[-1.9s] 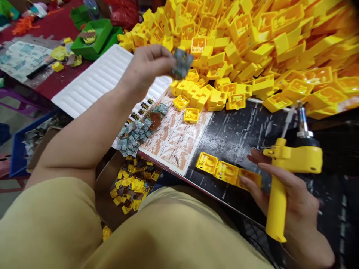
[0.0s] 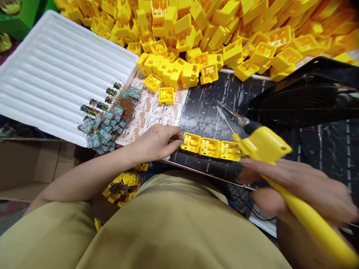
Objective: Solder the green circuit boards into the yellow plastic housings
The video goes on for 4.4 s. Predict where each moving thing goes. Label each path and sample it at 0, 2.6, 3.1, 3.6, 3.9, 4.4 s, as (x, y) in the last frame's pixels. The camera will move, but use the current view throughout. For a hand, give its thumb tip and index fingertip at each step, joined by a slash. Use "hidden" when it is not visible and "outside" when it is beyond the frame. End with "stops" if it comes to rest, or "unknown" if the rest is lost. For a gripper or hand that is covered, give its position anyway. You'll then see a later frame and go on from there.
yellow soldering gun: (266, 153) (238, 166) (249, 152) (259, 140) (241, 135) (242, 130)
green and brown circuit board: hidden hidden hidden hidden (106, 52) (206, 143)
left hand: (179, 141)/(180, 144) (181, 136)/(182, 138) (181, 136)/(183, 137) (143, 95)/(144, 94) (115, 56)/(113, 55) (199, 147)/(208, 133)
right hand: (240, 186)/(234, 169) (237, 174)/(242, 176) unknown

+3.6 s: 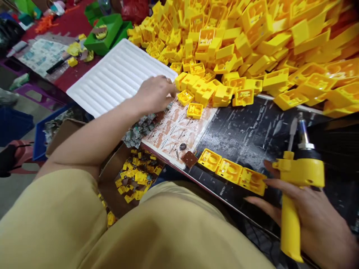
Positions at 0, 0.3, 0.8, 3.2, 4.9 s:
yellow soldering gun: (294, 178) (271, 166) (272, 161) hidden hidden
green and brown circuit board: hidden (157, 68) (227, 163) hidden hidden
left hand: (176, 105)/(177, 105) (163, 72)/(160, 71) (219, 165)/(231, 153) (219, 152)/(217, 154) (222, 152)/(217, 154)
right hand: (246, 187)/(257, 177) (239, 178)/(242, 168) (232, 175)/(252, 166) unknown

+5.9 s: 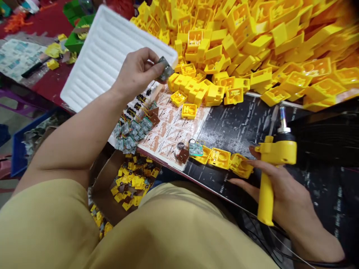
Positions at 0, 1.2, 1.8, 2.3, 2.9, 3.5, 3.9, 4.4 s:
yellow soldering gun: (273, 157) (335, 190) (342, 191) (337, 193) (315, 199) (319, 173) (337, 189) (346, 232)
white ribbed foam tray: (112, 66) (139, 73) stops
green and brown circuit board: (164, 69) (270, 170) (276, 173) (274, 174) (265, 178) hidden hidden hidden
left hand: (168, 60)/(157, 65) (246, 156)/(254, 142) (252, 160)/(242, 152) (266, 167)/(245, 160) (278, 159)/(254, 152) (238, 168)/(235, 164) (225, 156)/(220, 156) (232, 161)/(225, 162)
right hand: (234, 176)/(247, 159) (276, 183)/(274, 185) (280, 186)/(278, 186) (279, 185)/(281, 186) (273, 191)/(269, 193) (253, 186)/(275, 175) (280, 195)/(299, 197) (350, 251)/outside

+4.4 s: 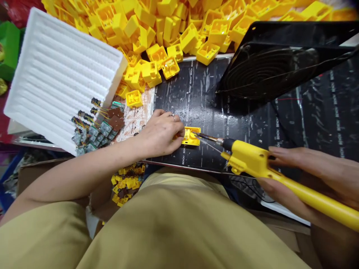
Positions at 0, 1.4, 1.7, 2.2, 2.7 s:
yellow soldering gun: (252, 163) (250, 156) (245, 164) (237, 163) (239, 164)
left hand: (181, 136)/(178, 139) (179, 131)/(178, 134) (182, 133)/(179, 138) (187, 133)/(180, 138) (188, 134)/(182, 138)
right hand: (262, 176)/(265, 152) (262, 166)/(278, 135) (254, 173)/(257, 168) (247, 175)/(251, 176) (244, 180)/(250, 176)

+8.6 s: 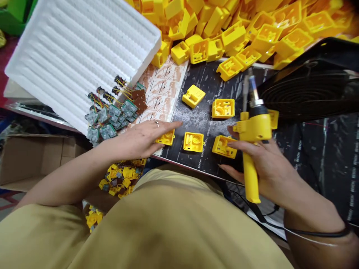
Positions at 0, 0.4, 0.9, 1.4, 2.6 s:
yellow soldering gun: hidden (257, 132) (256, 134) (255, 136) (252, 126)
white ribbed foam tray: (84, 60) (84, 60) (81, 50) (48, 60) (48, 60)
yellow plastic housing: (165, 137) (171, 137) (179, 138) stops
yellow plastic housing: hidden (222, 152) (216, 151) (211, 150) (207, 149)
green and brown circuit board: hidden hidden hidden (76, 61) (75, 40)
green and brown circuit board: hidden hidden hidden (82, 56) (177, 108)
left hand: (164, 143)/(180, 124) (188, 153)/(192, 132) (154, 100)/(152, 89) (70, 43)/(86, 51) (74, 47)/(91, 57)

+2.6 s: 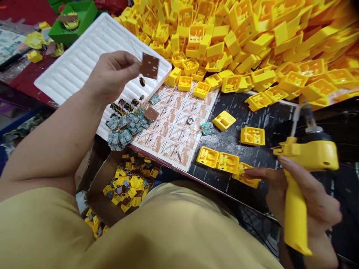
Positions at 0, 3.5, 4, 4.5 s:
yellow soldering gun: (302, 161) (257, 184) (290, 180) (331, 174)
yellow plastic housing: (247, 175) (260, 174) stops
green and brown circuit board: (149, 66) hidden hidden (183, 153)
left hand: (151, 72)/(151, 78) (199, 149)/(199, 150) (199, 149)/(198, 150) (202, 126)/(197, 123)
right hand: (260, 170)/(267, 157) (256, 193)/(271, 200) unknown

